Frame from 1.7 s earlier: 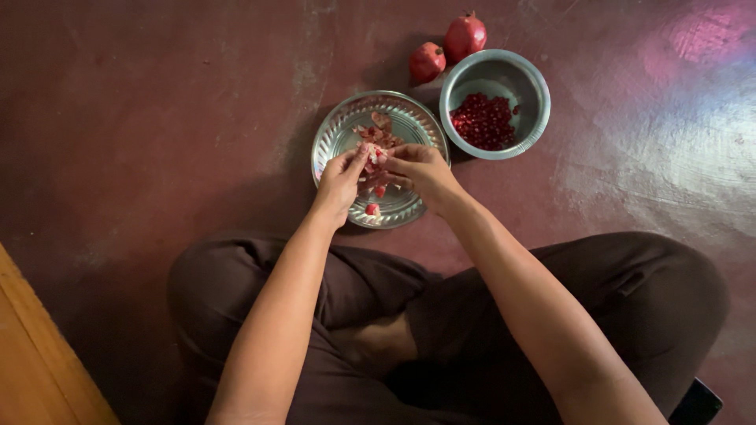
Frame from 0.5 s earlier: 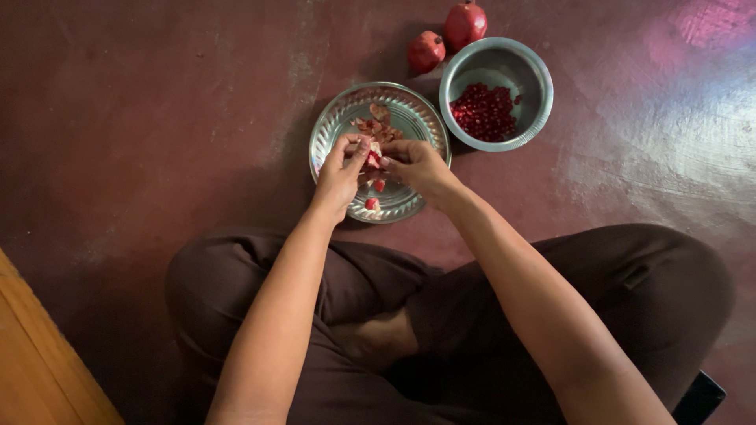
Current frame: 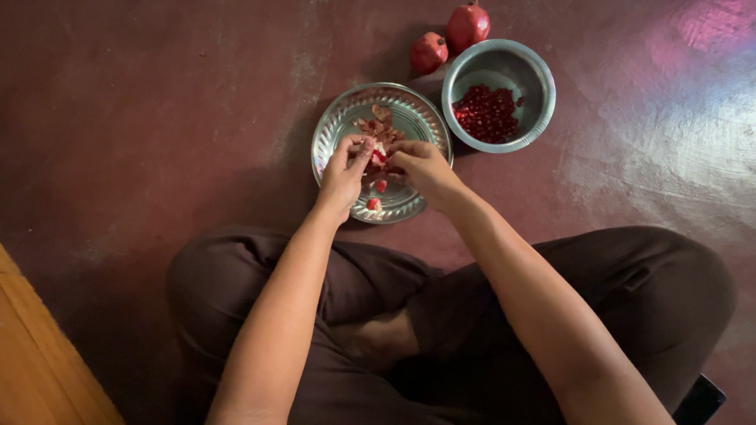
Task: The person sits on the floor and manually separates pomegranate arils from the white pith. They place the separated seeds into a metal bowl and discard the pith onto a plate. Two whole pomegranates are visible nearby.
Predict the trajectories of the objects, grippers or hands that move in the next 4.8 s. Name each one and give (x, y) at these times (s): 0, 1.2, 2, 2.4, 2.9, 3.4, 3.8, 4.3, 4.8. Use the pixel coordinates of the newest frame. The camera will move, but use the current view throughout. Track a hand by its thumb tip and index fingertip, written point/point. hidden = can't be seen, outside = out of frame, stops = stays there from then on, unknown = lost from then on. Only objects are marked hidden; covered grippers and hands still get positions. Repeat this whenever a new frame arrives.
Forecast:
pomegranate piece: (376, 153) (378, 153) (373, 156) (372, 154) (346, 140) (357, 148) (363, 146) (364, 139) (372, 144)
left hand: (369, 142)/(374, 144) (373, 148)/(374, 144) (382, 159)/(376, 140) (382, 155)/(373, 136) (345, 138)/(350, 134) (348, 139)/(358, 138) (354, 141)/(364, 139) (368, 140)/(370, 131) (381, 153)/(378, 126)
right hand: (390, 155)/(381, 154) (396, 150)/(390, 151) (388, 158)/(388, 153) (387, 159)/(390, 153) (406, 158)/(405, 145) (469, 126)/(470, 113) (526, 106)/(509, 82) (484, 98)/(482, 86) (385, 142)/(387, 134)

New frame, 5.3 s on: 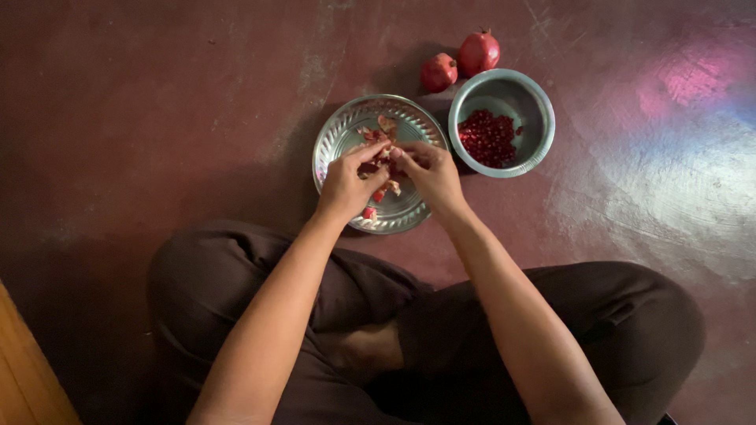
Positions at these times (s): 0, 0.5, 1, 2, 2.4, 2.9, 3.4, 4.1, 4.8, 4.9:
left hand: (389, 171)/(388, 140) (386, 168)/(381, 143) (384, 163)/(382, 137) (378, 163)/(376, 154) (379, 159)/(384, 156) (372, 165)/(375, 158) (380, 161)/(385, 155) (387, 161)/(390, 153) (380, 160)/(383, 159) (380, 158)/(382, 158)
right hand: (396, 151)/(392, 146) (402, 151)/(395, 148) (396, 153)/(387, 143) (390, 173)/(376, 149) (397, 169)/(383, 145) (395, 173)/(380, 149) (401, 168)/(385, 144) (405, 156)/(396, 144) stops

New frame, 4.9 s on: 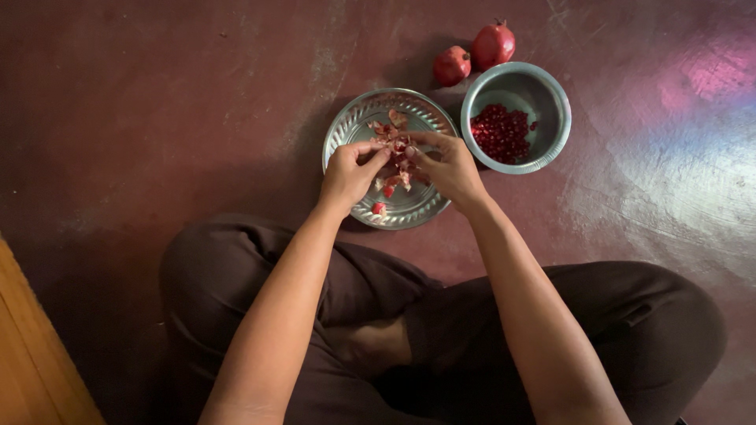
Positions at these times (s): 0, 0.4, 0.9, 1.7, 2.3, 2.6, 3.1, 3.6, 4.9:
pomegranate piece: (397, 150) (393, 150) (393, 147) (401, 153) (405, 145) (401, 145) (401, 142) (387, 149) (381, 154)
left hand: (388, 152)/(389, 151) (397, 157)/(392, 144) (390, 153)/(385, 148) (391, 156)/(381, 148) (385, 144)/(381, 139) (396, 157)/(392, 139) (400, 154)/(396, 131) (395, 159)/(396, 133) (390, 161)/(391, 141)
right hand: (409, 150)/(401, 137) (412, 146)/(409, 138) (400, 159)/(395, 132) (401, 166)/(403, 132) (413, 146)/(405, 127) (411, 150)/(405, 126) (413, 147)/(408, 125) (400, 150)/(398, 138) (419, 149)/(407, 152)

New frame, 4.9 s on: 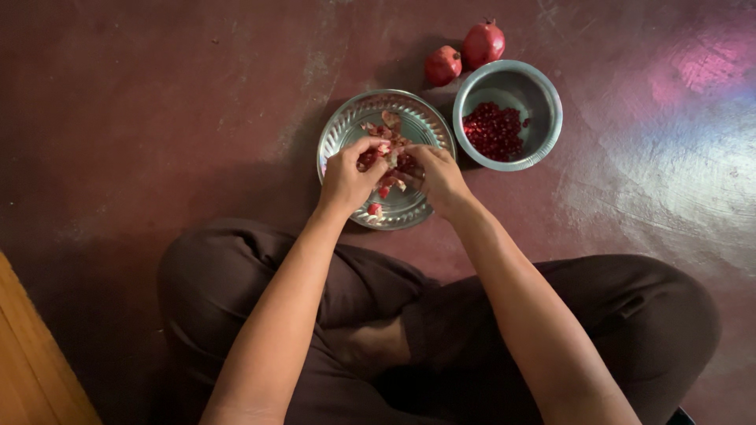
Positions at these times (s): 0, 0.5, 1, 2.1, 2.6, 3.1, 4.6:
pomegranate piece: (376, 155) (363, 154) (375, 165) (375, 167) (373, 167) (370, 166) (380, 171)
left hand: (385, 161)/(386, 141) (385, 152)/(378, 155) (389, 170)/(392, 153) (390, 167)/(385, 163) (388, 168)/(384, 162) (386, 166)/(378, 163) (395, 175)/(397, 165)
right hand: (414, 149)/(403, 152) (412, 154)/(397, 153) (404, 158)/(394, 152) (400, 152)/(388, 156) (402, 153)/(389, 157) (392, 162)/(386, 163) (420, 145)/(400, 151)

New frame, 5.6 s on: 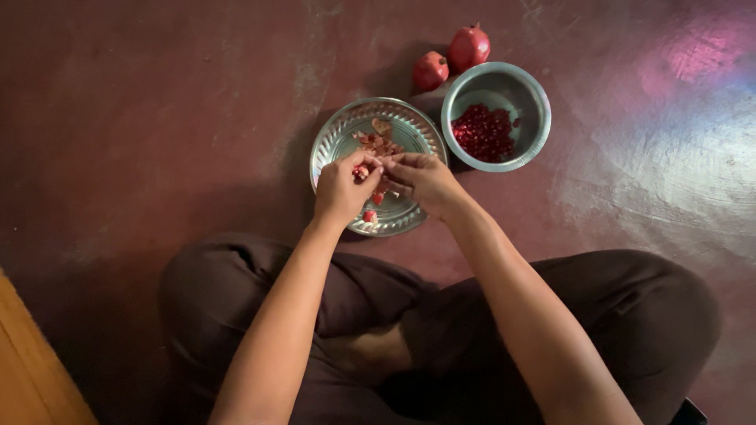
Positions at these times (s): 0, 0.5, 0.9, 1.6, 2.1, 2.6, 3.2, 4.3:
pomegranate piece: (364, 171) (361, 175) (360, 173) (359, 166) (366, 167) (369, 167) (364, 166) (347, 168)
left hand: (380, 169)/(375, 165) (379, 172)/(374, 165) (379, 168)/(367, 163) (369, 165)/(372, 167) (377, 170)/(382, 166) (378, 170)/(382, 166) (376, 168)/(380, 165) (363, 162)/(358, 161)
right hand: (393, 162)/(385, 163) (409, 169)/(405, 164) (527, 123)/(511, 98) (497, 128)/(487, 118) (471, 136)/(475, 119) (471, 137)/(474, 125) (486, 111)/(484, 110) (409, 181)/(399, 167)

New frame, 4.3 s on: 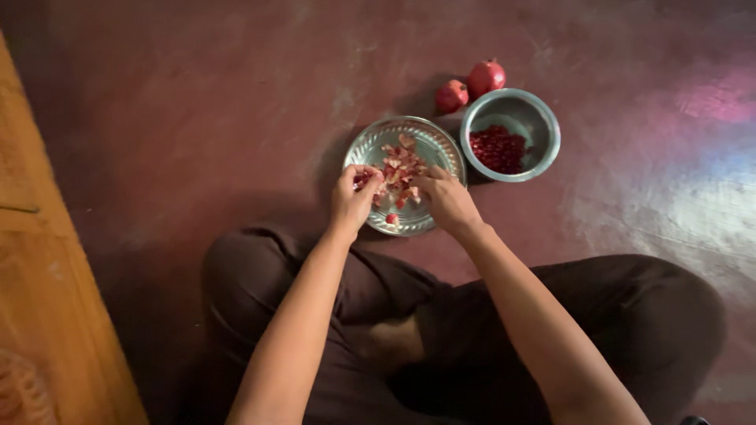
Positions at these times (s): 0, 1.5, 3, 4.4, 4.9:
pomegranate piece: (365, 181) (349, 171) (363, 168) (392, 179) (390, 181)
left hand: (380, 176)/(375, 175) (354, 163)/(351, 160) (373, 161)/(371, 161) (398, 187)/(394, 165) (395, 188)/(389, 172)
right hand: (421, 195)/(412, 182) (478, 138)/(474, 126) (483, 148)/(475, 139) (402, 178)/(395, 169) (402, 185)/(400, 173)

